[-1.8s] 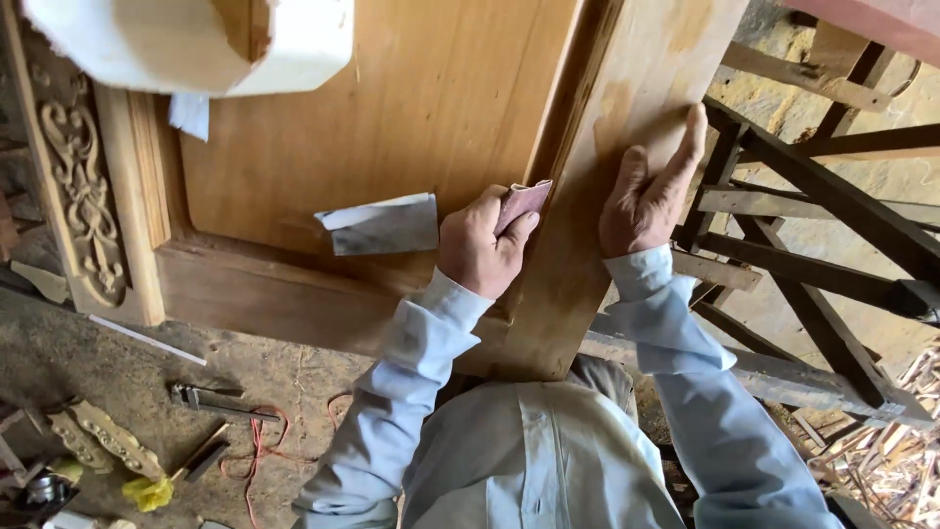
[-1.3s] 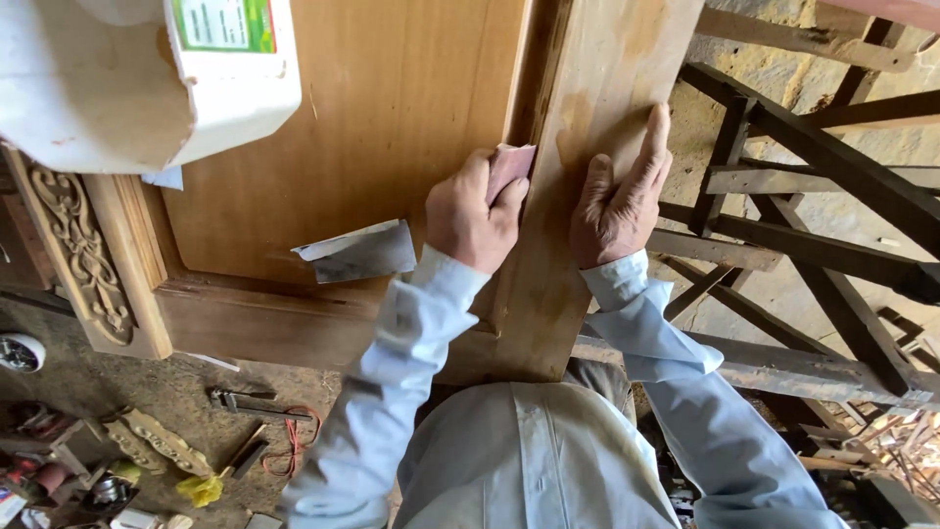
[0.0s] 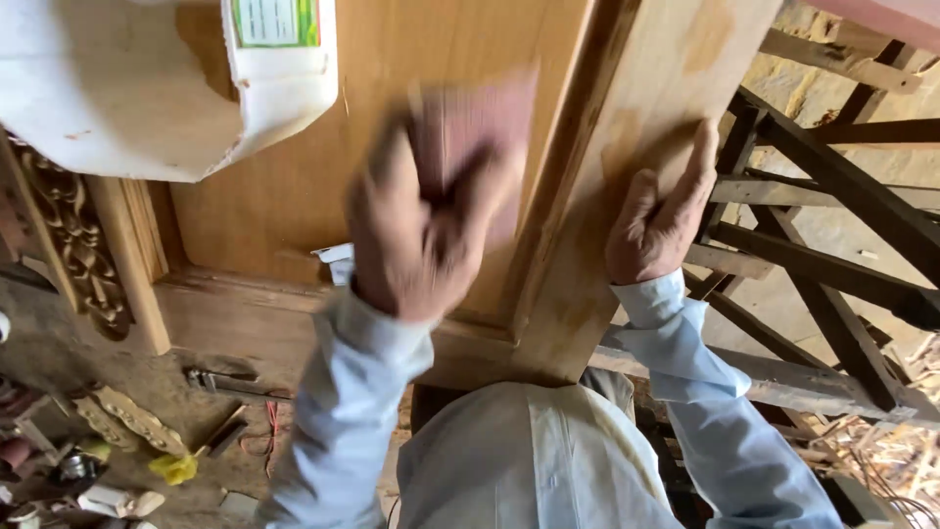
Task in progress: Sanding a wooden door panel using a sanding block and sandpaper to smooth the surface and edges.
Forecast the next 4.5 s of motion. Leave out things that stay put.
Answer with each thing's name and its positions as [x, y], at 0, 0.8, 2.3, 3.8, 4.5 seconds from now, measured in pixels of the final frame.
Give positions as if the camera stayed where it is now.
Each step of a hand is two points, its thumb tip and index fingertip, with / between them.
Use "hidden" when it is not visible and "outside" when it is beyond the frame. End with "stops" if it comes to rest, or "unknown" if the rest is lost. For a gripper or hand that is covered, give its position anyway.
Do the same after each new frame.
folded reddish-brown sandpaper: [473, 141] [580, 102] [597, 33] [602, 35] [584, 56]
left hand: [503, 150]/[452, 169] [593, 102]/[577, 101] [615, 32]/[577, 64] [611, 38]/[589, 48] [606, 56]/[562, 80]
right hand: [655, 173]/[713, 134] [652, 175]/[717, 120] [634, 187]/[707, 128] stops

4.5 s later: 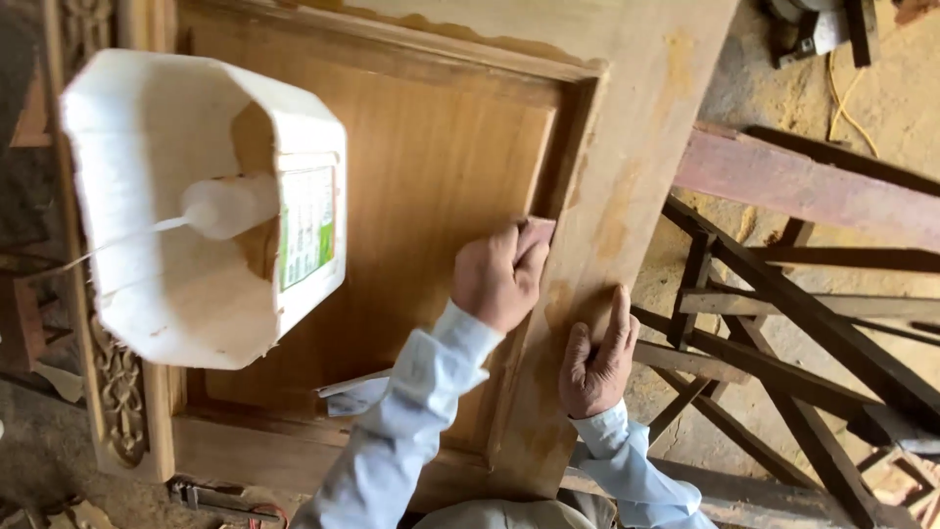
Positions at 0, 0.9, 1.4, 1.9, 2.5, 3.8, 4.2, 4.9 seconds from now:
folded reddish-brown sandpaper: [533, 240] [551, 176] [541, 221] [540, 222] [529, 264] [537, 250] [502, 371] [532, 272]
left hand: [549, 241]/[519, 254] [574, 180]/[547, 186] [559, 221]/[533, 237] [554, 224]/[534, 230] [541, 262]/[525, 266] [556, 247]/[531, 270] [511, 371]/[507, 368] [543, 270]/[525, 278]

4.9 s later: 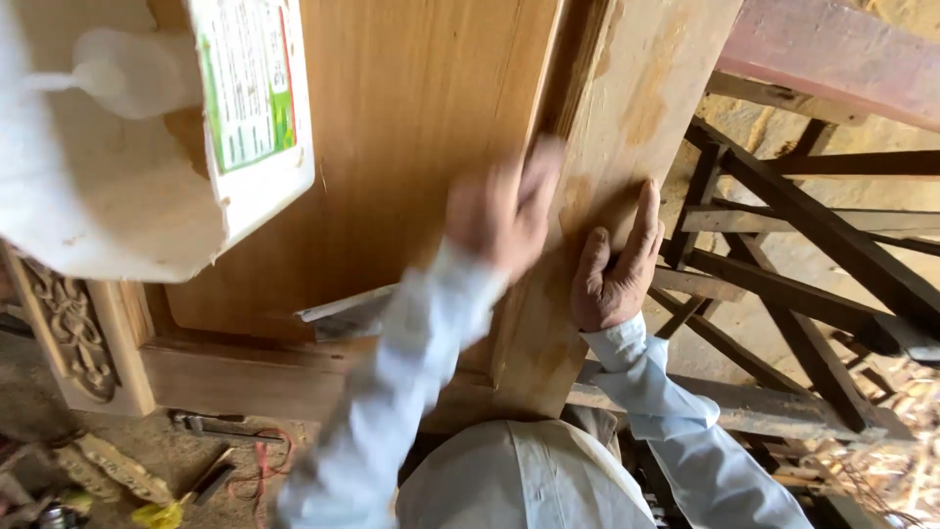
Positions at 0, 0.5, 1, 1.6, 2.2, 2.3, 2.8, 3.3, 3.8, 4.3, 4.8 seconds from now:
folded reddish-brown sandpaper: [539, 169] [516, 222] [552, 123] [506, 293] [506, 288] [533, 193] [547, 124] outside [500, 303] [494, 315] [508, 269]
left hand: [552, 165]/[530, 177] [530, 223]/[518, 222] [559, 137]/[537, 143] [511, 298]/[510, 290] [514, 284]/[503, 293] [546, 194]/[526, 204] [566, 125]/[534, 148] outside/[546, 8] [516, 301]/[502, 307] [502, 316]/[493, 314] [516, 270]/[505, 269]

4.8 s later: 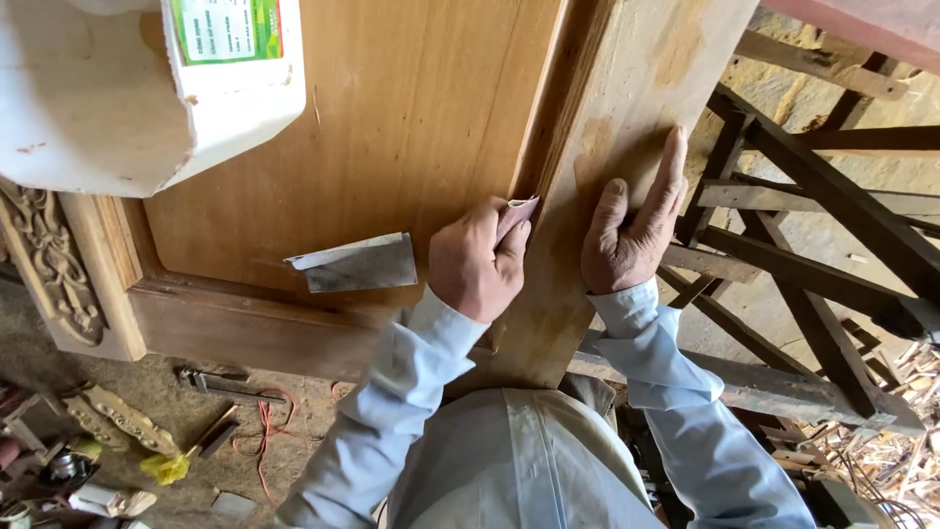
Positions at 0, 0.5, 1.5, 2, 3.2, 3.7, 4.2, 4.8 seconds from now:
folded reddish-brown sandpaper: [514, 219] [501, 263] [527, 189] [530, 162] outside [572, 24] [568, 43] outside
left hand: [523, 220]/[512, 218] [512, 262]/[498, 258] [540, 188]/[525, 195] [556, 158]/[530, 174] outside [590, 30]/[565, 45] [585, 45]/[556, 62] outside
right hand: [625, 181]/[686, 130] [623, 185]/[687, 135] [618, 184]/[686, 130] [619, 186]/[691, 130] [611, 189]/[681, 132] [611, 195]/[682, 137] [614, 193]/[684, 133] [624, 189]/[677, 141]

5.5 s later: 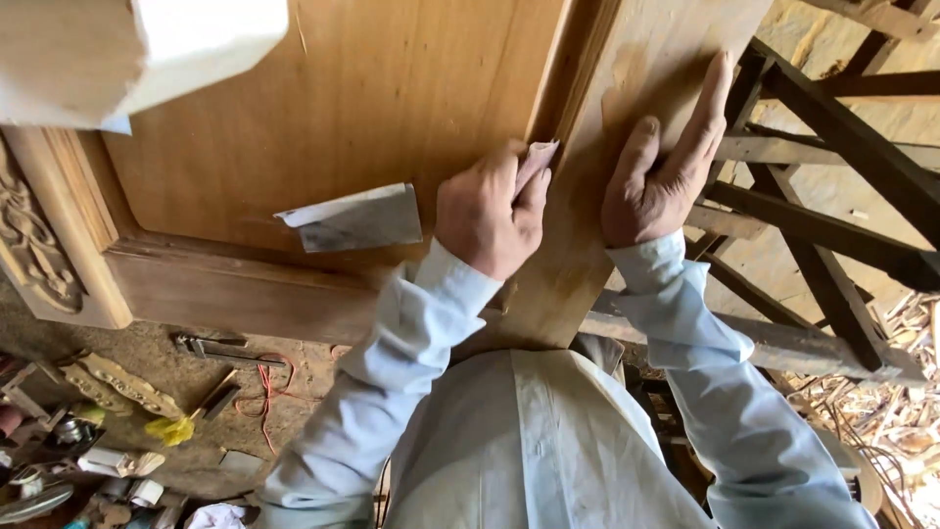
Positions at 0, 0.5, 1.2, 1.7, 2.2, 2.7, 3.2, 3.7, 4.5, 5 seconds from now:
folded reddish-brown sandpaper: [533, 165] [566, 57] [556, 401] [578, 389] [556, 307] [543, 274] [541, 292] outside outside outside
left hand: [536, 169]/[540, 151] [583, 70]/[531, 90] [516, 459]/[543, 404] [503, 354]/[511, 327] [469, 302]/[460, 271] [407, 325]/[402, 299] [402, 324]/[398, 304] [407, 309]/[398, 293] [408, 299]/[403, 286] [405, 300]/[403, 284]
right hand: [659, 121]/[724, 69] [657, 122]/[722, 72] [507, 427]/[529, 352] [548, 387]/[568, 362] [538, 299]/[568, 295] [536, 261]/[555, 268] [531, 289]/[551, 299] outside outside outside

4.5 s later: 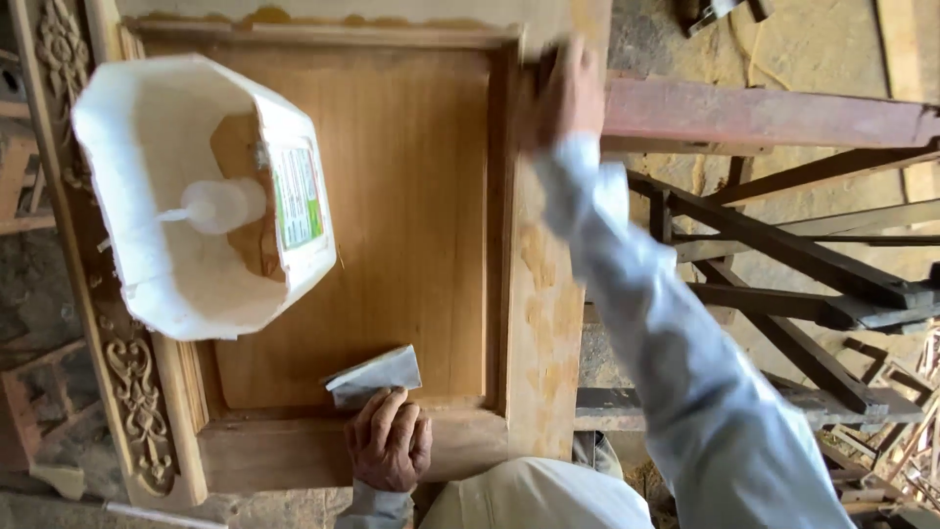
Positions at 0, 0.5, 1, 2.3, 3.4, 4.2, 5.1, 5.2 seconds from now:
folded reddish-brown sandpaper: [540, 73] [535, 143] [538, 82] [533, 147] [534, 132] [528, 239] [446, 492] [415, 495]
left hand: [420, 413]/[415, 405] [418, 414]/[415, 402] [420, 418]/[412, 406] [421, 415]/[415, 404] [426, 416]/[419, 405] [432, 419]/[423, 406] [458, 508]/[455, 491] [433, 495]/[438, 506]
right hand: [535, 70]/[547, 64] [529, 149]/[544, 132] [538, 71]/[551, 57] [525, 146]/[541, 132] [529, 127]/[538, 124] [524, 230]/[528, 222] [431, 526]/[451, 437] outside/[430, 454]

